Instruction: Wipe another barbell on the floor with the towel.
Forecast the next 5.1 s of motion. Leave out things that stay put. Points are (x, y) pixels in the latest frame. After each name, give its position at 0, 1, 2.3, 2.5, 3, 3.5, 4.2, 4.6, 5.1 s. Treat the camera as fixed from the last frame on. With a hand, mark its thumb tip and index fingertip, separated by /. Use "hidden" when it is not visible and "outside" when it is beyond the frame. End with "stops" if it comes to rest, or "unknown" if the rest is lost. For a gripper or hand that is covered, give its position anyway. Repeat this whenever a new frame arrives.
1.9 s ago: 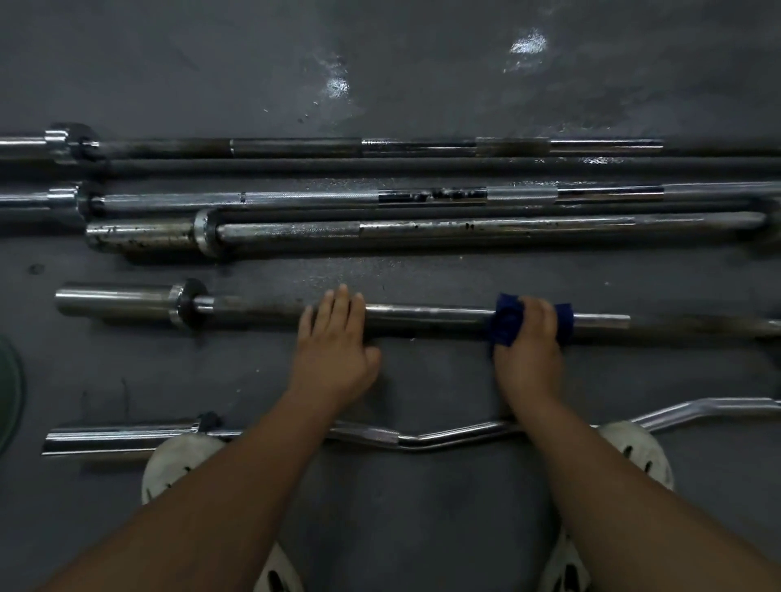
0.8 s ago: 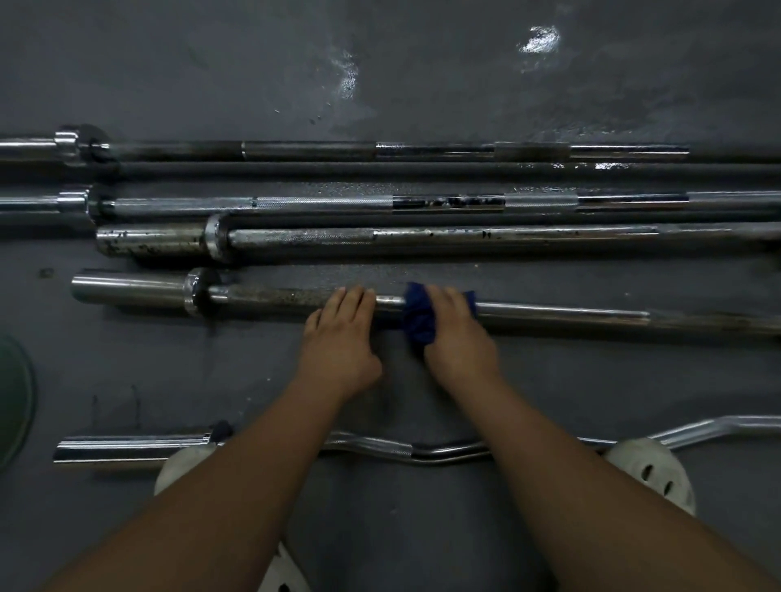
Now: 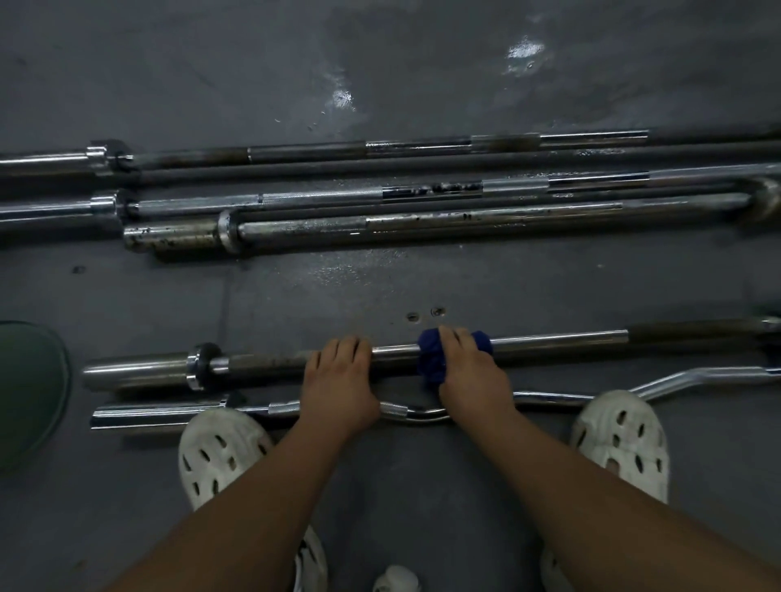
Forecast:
blue towel: (447, 353) (427, 408) (361, 316) (347, 330) (269, 318) (314, 295) (293, 298) (267, 322) (346, 336)
short straight barbell with shiny chrome sleeves: (491, 347) (495, 400) (468, 315) (462, 313) (452, 303) (457, 295) (433, 288) (432, 308) (459, 327)
left hand: (369, 393)/(367, 349) (285, 446)/(281, 378) (221, 327)/(215, 301) (225, 336)/(223, 303) (220, 351)/(217, 294) (215, 329)/(213, 259) (209, 323)/(211, 275) (203, 344)/(203, 303) (192, 364)/(195, 316)
right hand: (450, 380)/(445, 331) (418, 415)/(419, 389) (354, 324)/(364, 303) (311, 342)/(308, 309) (247, 346)/(233, 312) (313, 325)/(308, 294) (249, 317)/(248, 281) (220, 334)/(221, 306) (356, 355)/(360, 321)

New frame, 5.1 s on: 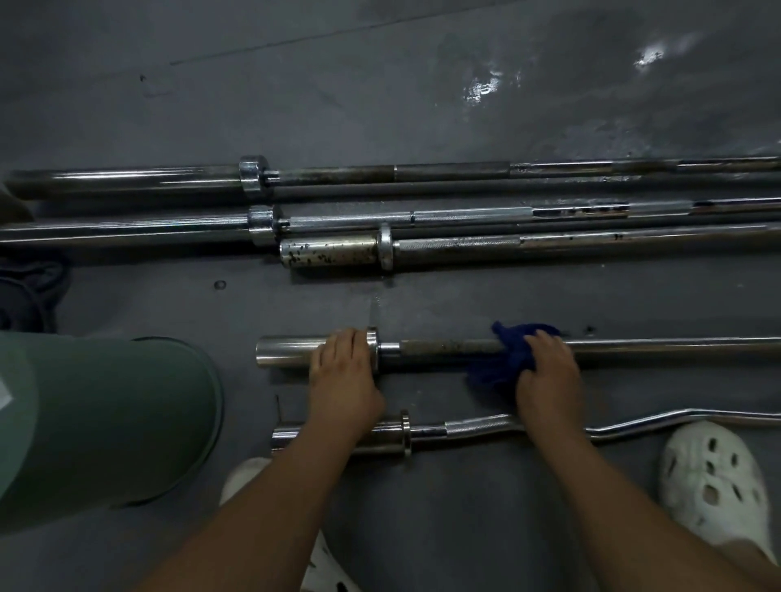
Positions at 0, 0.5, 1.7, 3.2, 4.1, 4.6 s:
blue towel: (512, 355) (488, 357) (476, 344) (485, 343) (405, 356) (416, 364)
short straight barbell with shiny chrome sleeves: (671, 348) (656, 355) (648, 320) (656, 326) (660, 350) (664, 357)
left hand: (367, 385)/(363, 335) (391, 396)/(381, 327) (385, 342)/(370, 283) (388, 357)/(381, 296) (378, 383)/(377, 334) (381, 395)/(370, 329)
right hand: (530, 375)/(526, 340) (482, 371)/(483, 356) (494, 333)/(493, 317) (504, 312)/(502, 305) (403, 382)/(388, 355) (384, 382)/(376, 365)

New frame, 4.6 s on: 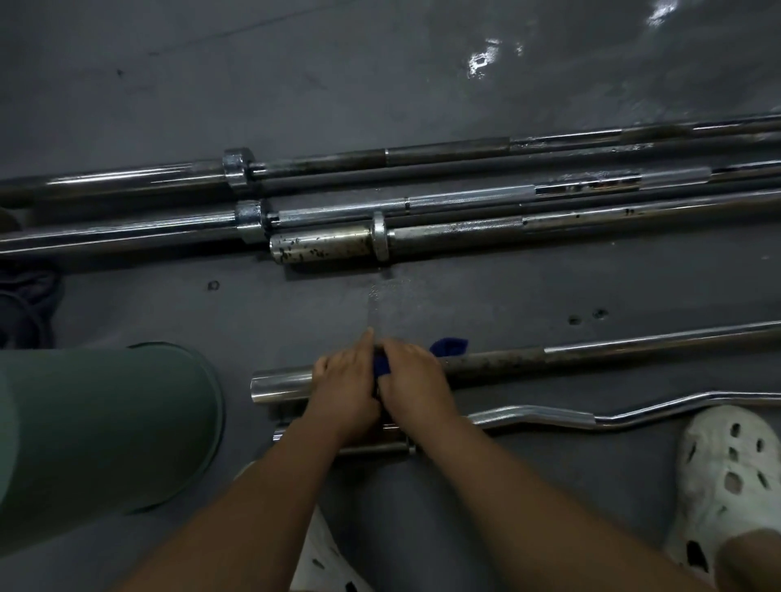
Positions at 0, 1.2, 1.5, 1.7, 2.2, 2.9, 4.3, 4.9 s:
blue towel: (415, 358) (463, 315) (475, 301) (512, 312) (449, 299) (481, 338) outside outside
short straight barbell with shiny chrome sleeves: (677, 341) (672, 306) (669, 305) (674, 300) (667, 301) (670, 329) (656, 346) (656, 346)
left hand: (380, 391)/(366, 324) (398, 343)/(366, 298) (376, 353)/(362, 283) (367, 352)/(361, 282) (368, 345)/(372, 282) (379, 367)/(374, 324) outside/(749, 386) outside
right hand: (381, 378)/(373, 361) (450, 324)/(442, 309) (466, 330)/(463, 302) (521, 320)/(535, 295) (441, 319)/(448, 296) (508, 351)/(505, 325) outside outside

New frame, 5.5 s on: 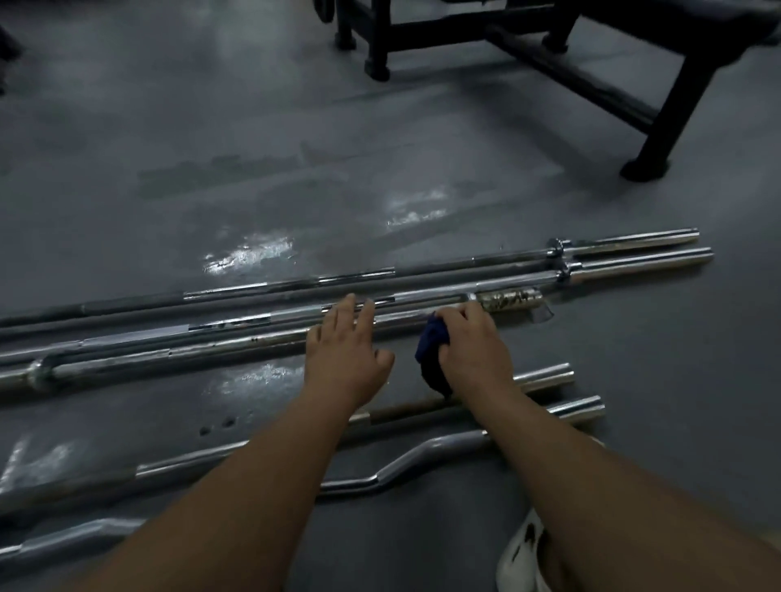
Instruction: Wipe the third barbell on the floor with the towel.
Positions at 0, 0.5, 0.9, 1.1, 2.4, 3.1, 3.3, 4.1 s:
blue towel: (433, 353) (435, 281) (467, 318) (448, 302) (413, 316) (429, 338) (409, 335) (438, 328)
left hand: (384, 346)/(367, 296) (391, 294)/(369, 245) (391, 311)/(369, 261) (393, 315)/(375, 274) (383, 357)/(371, 328) (383, 358)/(373, 330) (386, 355)/(380, 328) (388, 372)/(379, 323)
right hand: (448, 337)/(439, 316) (453, 269)/(440, 250) (476, 298)/(466, 276) (462, 290)/(456, 271) (413, 333)/(411, 318) (441, 322)/(449, 329) (408, 327)/(420, 325) (439, 328)/(440, 317)

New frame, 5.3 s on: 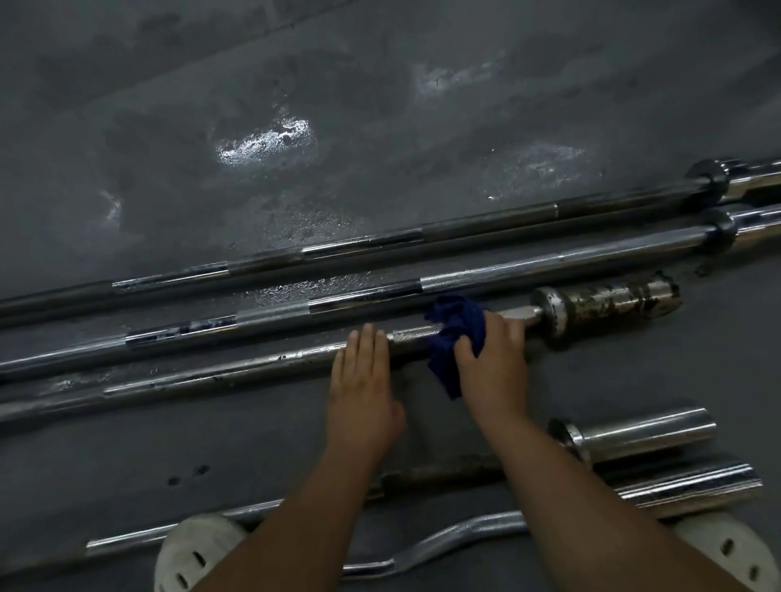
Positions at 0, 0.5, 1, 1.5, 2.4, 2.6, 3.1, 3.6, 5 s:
blue towel: (455, 337) (449, 324) (428, 332) (498, 319) (510, 330) (417, 352) (538, 336) (432, 367) (488, 333)
left hand: (390, 400)/(378, 331) (390, 384)/(376, 320) (389, 383)/(379, 317) (389, 384)/(379, 318) (403, 419)/(386, 341) (406, 414)/(386, 340) (402, 409)/(388, 336) (406, 402)/(388, 334) (395, 408)/(382, 340)
right hand: (462, 337)/(473, 322) (465, 314)/(474, 317) (431, 336)/(441, 320) (500, 317)/(498, 309) (511, 357)/(508, 334) (434, 377)/(419, 350) (521, 356)/(542, 337) (421, 368)/(429, 359) (503, 358)/(489, 334)

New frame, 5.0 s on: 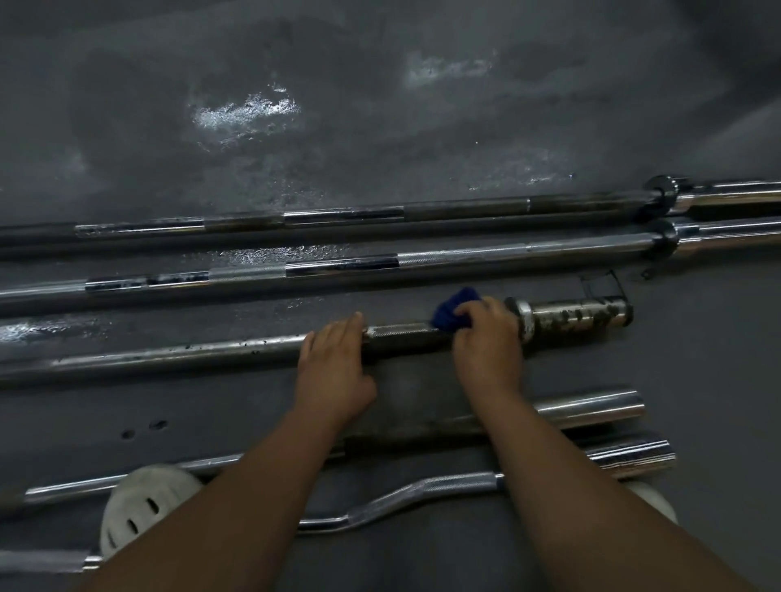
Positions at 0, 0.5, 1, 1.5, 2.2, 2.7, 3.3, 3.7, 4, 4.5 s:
blue towel: (456, 311) (466, 345) (487, 318) (423, 303) (422, 327) (411, 329) (455, 319) (434, 330) (450, 319) (400, 330)
short straight barbell with worn, speckled sleeves: (205, 352) (204, 404) (208, 372) (210, 320) (213, 323) (210, 341) (207, 356) (212, 365) (213, 355) (213, 354)
left hand: (363, 375)/(356, 309) (357, 427)/(358, 383) (382, 380)/(359, 326) (381, 348)/(358, 296) (370, 358)/(358, 300) (368, 366)/(366, 314) (357, 382)/(363, 325) (354, 392)/(362, 328) (348, 384)/(365, 322) (367, 361)/(366, 339)
right hand: (468, 335)/(457, 312) (463, 368)/(460, 356) (478, 348)/(479, 322) (406, 319)/(419, 293) (420, 320)/(419, 313) (410, 323)/(417, 314) (451, 345)/(450, 322) (432, 352)/(430, 328) (446, 347)/(445, 323) (402, 353)/(397, 327)

